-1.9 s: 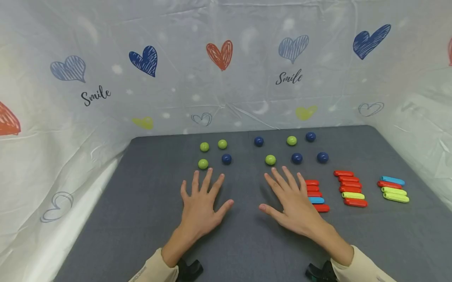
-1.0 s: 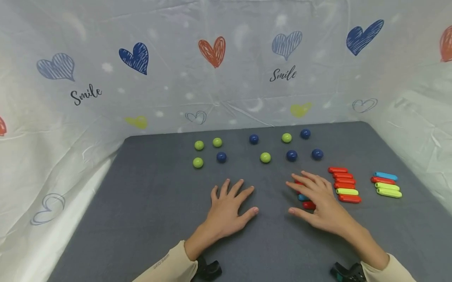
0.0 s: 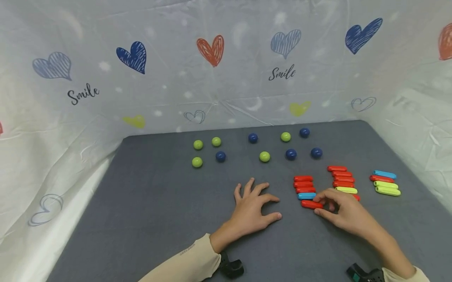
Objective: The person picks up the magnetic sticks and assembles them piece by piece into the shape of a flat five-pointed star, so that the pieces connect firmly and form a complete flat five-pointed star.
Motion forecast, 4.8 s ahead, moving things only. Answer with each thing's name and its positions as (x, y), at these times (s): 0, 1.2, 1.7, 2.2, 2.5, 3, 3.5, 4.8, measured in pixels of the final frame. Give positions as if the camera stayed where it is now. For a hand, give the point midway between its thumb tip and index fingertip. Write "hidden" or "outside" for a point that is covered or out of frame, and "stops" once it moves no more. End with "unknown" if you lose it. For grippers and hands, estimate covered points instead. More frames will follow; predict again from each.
red magnetic stick: (312, 204) (267, 209) (247, 203) (238, 194) (235, 192) (232, 190) stops
green magnetic ball: (265, 157) (265, 157) (265, 157) (265, 157) (265, 157) (265, 157) (259, 162) (245, 185)
left hand: (279, 209) (265, 213) (246, 206) (237, 198) (233, 194) stops
right hand: (312, 209) (268, 213) (249, 207) (239, 196) (247, 178) (261, 154) (255, 161) (242, 187)

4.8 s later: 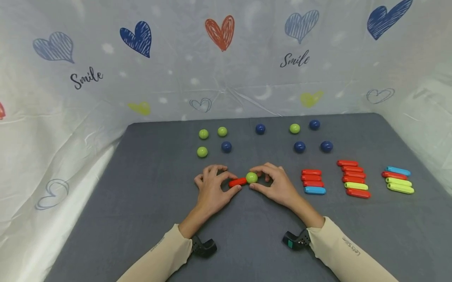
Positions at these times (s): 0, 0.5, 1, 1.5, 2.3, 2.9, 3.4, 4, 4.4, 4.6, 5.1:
red magnetic stick: (238, 182) (236, 181) (235, 180) (236, 178) (237, 180) (233, 174) (231, 172) (229, 177) (229, 177) (228, 176) (228, 171)
green magnetic ball: (251, 178) (251, 178) (249, 177) (251, 178) (245, 185) (239, 184) (237, 185) (236, 189) (236, 191) (235, 189) (232, 186)
red magnetic stick: (311, 172) (311, 172) (311, 172) (306, 170) (265, 182) (253, 186) (251, 188) (252, 191) (251, 193) (250, 191) (247, 183)
dark blue magnetic ball: (299, 147) (299, 147) (299, 147) (299, 147) (299, 147) (299, 147) (299, 147) (299, 147) (298, 149) (292, 154) (266, 175)
left hand: (237, 183) (236, 181) (235, 180) (233, 177) (234, 178) (231, 174) (244, 187) (245, 193) (244, 194) (244, 192) (241, 185)
right hand: (248, 180) (256, 172) (299, 166) (302, 170) (260, 183) (249, 188) (247, 190) (291, 148) (296, 149) (289, 154) (263, 177)

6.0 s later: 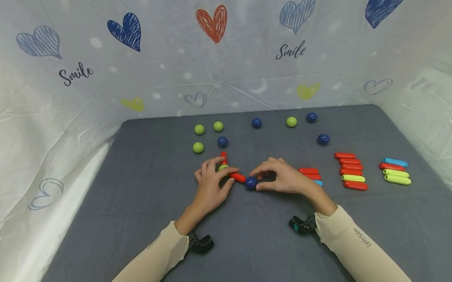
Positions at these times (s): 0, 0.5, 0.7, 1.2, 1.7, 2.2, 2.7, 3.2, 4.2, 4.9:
red magnetic stick: (224, 158) (227, 157) (228, 157) (230, 158) (233, 165) (234, 169) (236, 173) (237, 172) (219, 165) (220, 168)
green magnetic ball: (223, 168) (225, 169) (225, 169) (226, 169) (224, 176) (222, 178) (222, 179) (223, 180) (213, 179) (232, 178)
red magnetic stick: (238, 177) (238, 179) (238, 180) (236, 180) (232, 191) (228, 195) (224, 199) (224, 201) (222, 195) (245, 171)
dark blue magnetic ball: (251, 183) (249, 187) (249, 188) (245, 191) (239, 204) (229, 209) (223, 211) (222, 212) (226, 205) (258, 165)
dark blue magnetic ball: (323, 139) (323, 139) (323, 139) (323, 139) (301, 148) (266, 165) (254, 170) (252, 170) (224, 157) (210, 163)
left hand: (235, 175) (240, 182) (240, 182) (238, 181) (230, 172) (227, 175) (229, 176) (230, 176) (220, 170) (234, 176)
right hand: (251, 184) (258, 173) (282, 149) (319, 136) (298, 147) (265, 164) (252, 171) (251, 171) (224, 203) (256, 166)

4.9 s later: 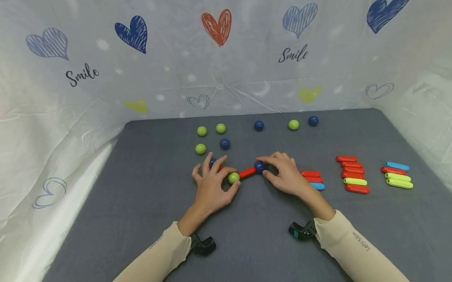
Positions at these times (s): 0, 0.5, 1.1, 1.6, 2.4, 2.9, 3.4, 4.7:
red magnetic stick: (222, 169) (244, 189) (237, 178) (245, 183) (266, 220) (272, 235) (274, 240) (279, 243)
green magnetic ball: (234, 179) (256, 192) (250, 173) (255, 174) (271, 203) (274, 216) (275, 217) (280, 221)
red magnetic stick: (247, 172) (255, 177) (242, 162) (243, 166) (254, 200) (257, 214) (258, 217) (262, 220)
dark blue magnetic ball: (260, 166) (254, 164) (236, 153) (232, 159) (239, 195) (239, 212) (241, 216) (245, 219)
dark blue magnetic ball: (213, 163) (219, 172) (226, 183) (232, 191) (261, 238) (270, 256) (273, 261) (278, 265)
red magnetic stick: (311, 174) (311, 174) (311, 174) (311, 174) (311, 174) (311, 174) (311, 174) (297, 169)
left hand: (236, 177) (247, 188) (236, 180) (243, 185) (247, 175) (265, 175) (278, 168) (289, 171)
right hand: (258, 167) (258, 160) (253, 167) (250, 176) (265, 205) (270, 216) (265, 222) (268, 222)

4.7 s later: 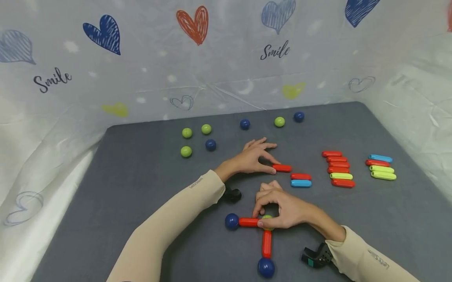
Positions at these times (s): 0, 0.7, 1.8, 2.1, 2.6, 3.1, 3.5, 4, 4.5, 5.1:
red magnetic stick: (267, 244) (265, 234) (263, 213) (263, 214) (248, 218) (244, 223) (244, 222) (238, 205) (239, 206) (241, 211)
green magnetic ball: (267, 222) (267, 211) (271, 196) (271, 197) (263, 211) (261, 218) (261, 218) (256, 207) (256, 208) (259, 211)
red magnetic stick: (249, 222) (252, 210) (257, 190) (257, 190) (251, 194) (253, 204) (256, 205) (253, 194) (254, 196) (255, 197)
dark blue magnetic ball: (232, 222) (234, 207) (242, 183) (244, 183) (243, 183) (246, 186) (248, 185) (250, 174) (251, 175) (250, 178)
dark blue magnetic ball: (266, 268) (262, 253) (256, 228) (254, 228) (233, 227) (227, 227) (227, 226) (221, 204) (222, 205) (223, 212)
red magnetic stick: (282, 168) (239, 176) (228, 189) (228, 187) (228, 180) (232, 181) (234, 180) (238, 167) (238, 169) (235, 174)
green magnetic ball: (186, 151) (186, 151) (186, 151) (186, 151) (186, 151) (186, 151) (186, 151) (186, 151) (192, 156) (216, 170)
left hand: (276, 169) (232, 179) (224, 192) (223, 190) (221, 181) (225, 180) (226, 177) (187, 149) (195, 155) (219, 172)
right hand: (255, 224) (249, 215) (251, 192) (251, 193) (252, 195) (247, 190) (234, 184) (237, 170) (237, 172) (234, 176)

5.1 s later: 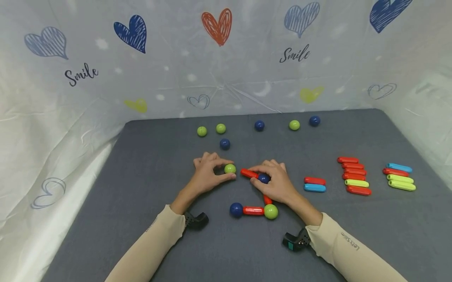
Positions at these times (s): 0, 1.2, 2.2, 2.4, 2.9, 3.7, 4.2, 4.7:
red magnetic stick: (254, 211) (254, 212) (259, 223) (263, 231) (276, 253) (280, 260) (281, 262) (282, 270)
green magnetic ball: (271, 211) (272, 213) (277, 220) (281, 227) (293, 243) (296, 247) (296, 250) (295, 256)
red magnetic stick: (268, 198) (268, 200) (270, 207) (274, 213) (282, 232) (285, 235) (284, 237) (284, 245)
dark blue magnetic ball: (263, 179) (263, 180) (263, 187) (265, 193) (268, 210) (269, 215) (267, 218) (264, 226)
dark blue magnetic ball: (236, 210) (237, 212) (241, 224) (244, 234) (258, 262) (263, 270) (264, 273) hidden
red magnetic stick: (249, 174) (249, 177) (247, 187) (248, 193) (251, 214) (252, 220) (250, 223) (247, 232)
green magnetic ball: (230, 169) (234, 173) (232, 187) (232, 193) (234, 218) (234, 225) (234, 229) (230, 240)
left hand: (233, 171) (237, 175) (240, 174) (246, 175) (267, 176) (295, 173) (302, 175) (308, 179)
right hand: (248, 176) (245, 179) (245, 190) (245, 196) (248, 216) (249, 222) (249, 226) (246, 234)

